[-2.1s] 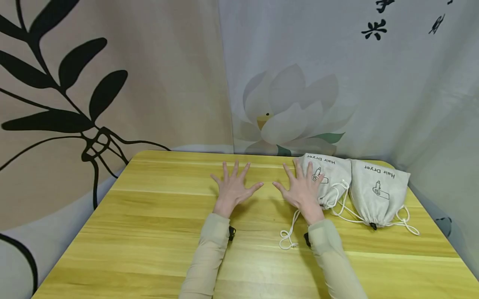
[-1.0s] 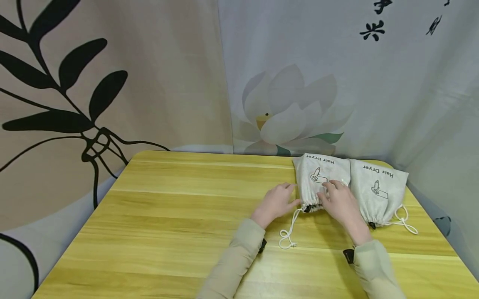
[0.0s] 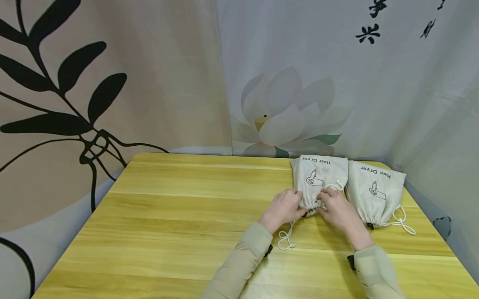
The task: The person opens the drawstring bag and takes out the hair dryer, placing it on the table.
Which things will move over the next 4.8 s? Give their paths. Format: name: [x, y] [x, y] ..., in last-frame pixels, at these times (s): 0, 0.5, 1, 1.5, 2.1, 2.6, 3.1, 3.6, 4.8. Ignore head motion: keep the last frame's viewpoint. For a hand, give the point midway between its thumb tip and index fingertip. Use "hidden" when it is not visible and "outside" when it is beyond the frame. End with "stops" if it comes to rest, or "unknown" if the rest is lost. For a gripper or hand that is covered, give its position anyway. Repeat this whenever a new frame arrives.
beige drawstring hair dryer bag: [318, 181] [319, 180] [318, 180] [311, 179] [294, 176] [285, 175] [276, 175] [268, 176] [262, 176]
left hand: [298, 205] [299, 204] [296, 204] [291, 201] [276, 201] [267, 194] [261, 195] [252, 201] [251, 199]
right hand: [313, 203] [311, 200] [307, 198] [300, 196] [284, 193] [273, 195] [267, 197] [259, 198] [262, 197]

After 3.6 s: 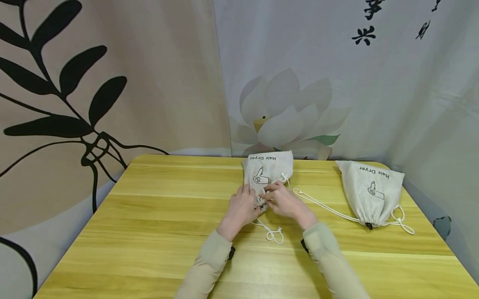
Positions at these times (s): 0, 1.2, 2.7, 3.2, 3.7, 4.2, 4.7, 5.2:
left hand: [251, 201] [250, 200] [245, 197] [241, 198] [240, 198] [239, 197] [233, 195] [230, 196]
right hand: [258, 199] [261, 197] [269, 197] [272, 197] [276, 196] [279, 196] [286, 196] [290, 197]

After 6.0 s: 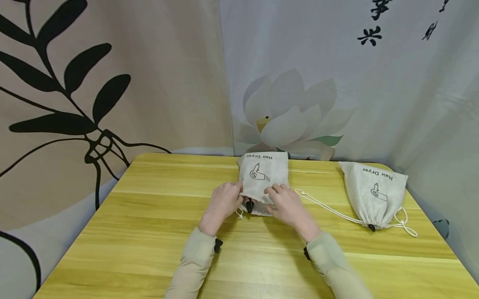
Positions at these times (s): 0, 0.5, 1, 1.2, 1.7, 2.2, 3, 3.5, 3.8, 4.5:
beige drawstring hair dryer bag: [263, 179] [263, 176] [263, 179] [264, 179] [262, 180] [259, 183] [260, 182] [262, 184] [263, 187] [267, 189]
left hand: [235, 194] [239, 192] [255, 190] [258, 194] [245, 191] [234, 189] [233, 193] [234, 194] [233, 195] [230, 200]
right hand: [261, 200] [256, 188] [256, 177] [255, 173] [250, 173] [249, 176] [284, 165] [291, 164] [292, 169] [299, 169]

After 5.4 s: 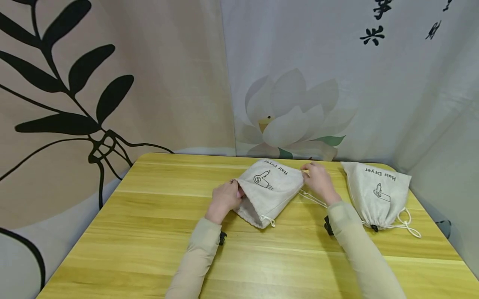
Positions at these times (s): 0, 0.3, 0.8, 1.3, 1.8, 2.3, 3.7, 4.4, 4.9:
beige drawstring hair dryer bag: [268, 190] [266, 191] [265, 192] [264, 194] [262, 196] stops
pink hair dryer: [240, 191] [240, 191] [241, 191] [238, 192] [233, 194] stops
left hand: [235, 193] [235, 193] [234, 194] [234, 195] [229, 198] [225, 201] [229, 196] [228, 196] [226, 201]
right hand: [297, 172] [292, 175] [289, 186] [289, 191] [290, 191] [291, 192] [268, 181] stops

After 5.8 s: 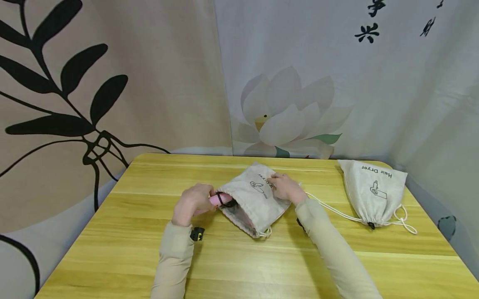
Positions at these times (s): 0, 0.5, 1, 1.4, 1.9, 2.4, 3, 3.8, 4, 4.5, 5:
beige drawstring hair dryer bag: [254, 198] [254, 197] [254, 188] [253, 187] [254, 187] [254, 186] [256, 186] stops
pink hair dryer: [224, 199] [225, 200] [227, 196] [228, 196] [230, 198] [233, 199] [238, 201] [240, 201] [240, 201] stops

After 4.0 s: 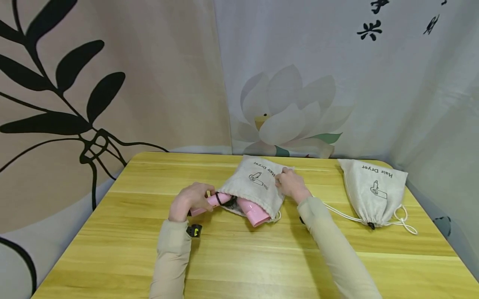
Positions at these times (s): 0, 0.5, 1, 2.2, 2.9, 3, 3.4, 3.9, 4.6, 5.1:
beige drawstring hair dryer bag: [256, 185] [256, 185] [257, 183] [259, 181] [267, 180] [267, 180] [268, 181] [269, 182] [259, 188] [255, 192]
pink hair dryer: [239, 201] [241, 202] [243, 203] [244, 203] [243, 204] [242, 203] [236, 203] [232, 187] [209, 173] [187, 168]
left hand: [209, 204] [212, 206] [211, 206] [212, 207] [208, 207] [207, 206] [201, 204] [199, 196] [186, 192] [170, 188]
right hand: [271, 181] [268, 183] [267, 181] [268, 180] [275, 179] [275, 179] [276, 180] [272, 182] [265, 188] [263, 193]

